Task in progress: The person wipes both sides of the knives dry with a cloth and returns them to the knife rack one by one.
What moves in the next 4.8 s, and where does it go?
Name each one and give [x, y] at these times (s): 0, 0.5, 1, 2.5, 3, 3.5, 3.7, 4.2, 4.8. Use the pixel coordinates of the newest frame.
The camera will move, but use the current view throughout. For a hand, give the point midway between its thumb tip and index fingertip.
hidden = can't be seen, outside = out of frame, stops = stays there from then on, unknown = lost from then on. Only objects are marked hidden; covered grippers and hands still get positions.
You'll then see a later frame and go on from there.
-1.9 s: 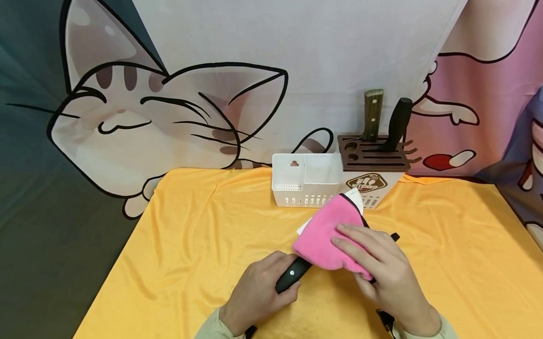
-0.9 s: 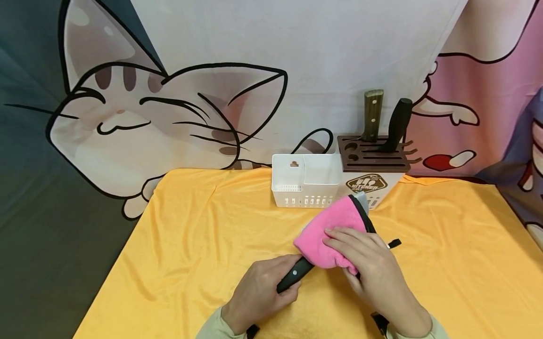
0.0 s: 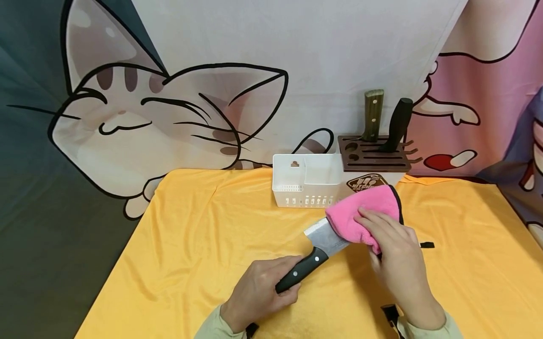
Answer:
black-handled kitchen knife: [324, 245] [319, 239] [315, 234] [327, 249] [323, 241] [320, 238] [320, 239] [317, 234] [292, 244]
pink cloth with black trim: [365, 215] [368, 215] [360, 220] [357, 219] [380, 215] [387, 214] [388, 212] [363, 217] [329, 238]
left hand: [301, 273] [297, 269] [293, 264] [302, 277] [296, 270] [294, 264] [294, 265] [291, 258] [289, 256]
right hand: [365, 229] [368, 228] [357, 236] [353, 234] [381, 224] [396, 220] [398, 219] [371, 230] [327, 259]

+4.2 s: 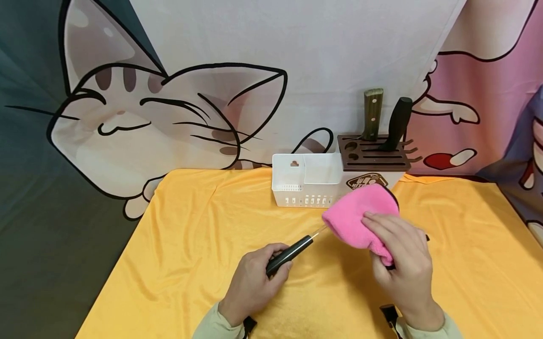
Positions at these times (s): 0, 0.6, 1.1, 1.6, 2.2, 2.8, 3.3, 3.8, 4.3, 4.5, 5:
black-handled kitchen knife: [316, 234] [292, 244] [292, 244] [317, 238] [317, 235] [310, 224] [310, 223] [307, 233] [319, 238] stops
pink cloth with black trim: [362, 217] [328, 238] [327, 236] [356, 217] [368, 211] [348, 223] [340, 229] [342, 229] [353, 219] [360, 217] [370, 216]
right hand: [371, 230] [327, 258] [324, 255] [350, 230] [367, 225] [343, 240] [334, 246] [338, 244] [355, 230] [362, 227] [374, 226]

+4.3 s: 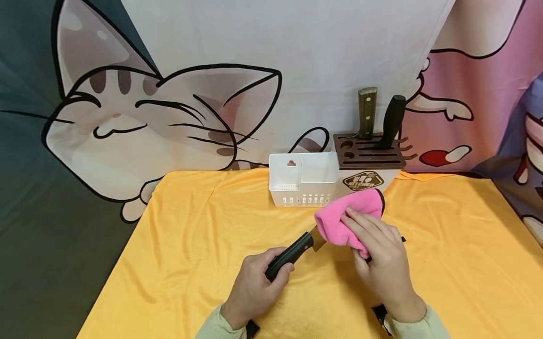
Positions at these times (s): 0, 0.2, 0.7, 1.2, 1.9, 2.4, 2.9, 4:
black-handled kitchen knife: [316, 237] [317, 234] [316, 233] [310, 230] [303, 198] [312, 161] [328, 146] [372, 140]
pink cloth with black trim: [350, 218] [357, 215] [366, 214] [373, 216] [430, 198] [444, 180] [430, 181] [426, 200]
left hand: [293, 262] [292, 262] [289, 259] [277, 256] [257, 210] [268, 162] [292, 135] [374, 98]
right hand: [351, 228] [358, 225] [371, 223] [382, 223] [450, 200] [462, 184] [445, 181] [420, 215]

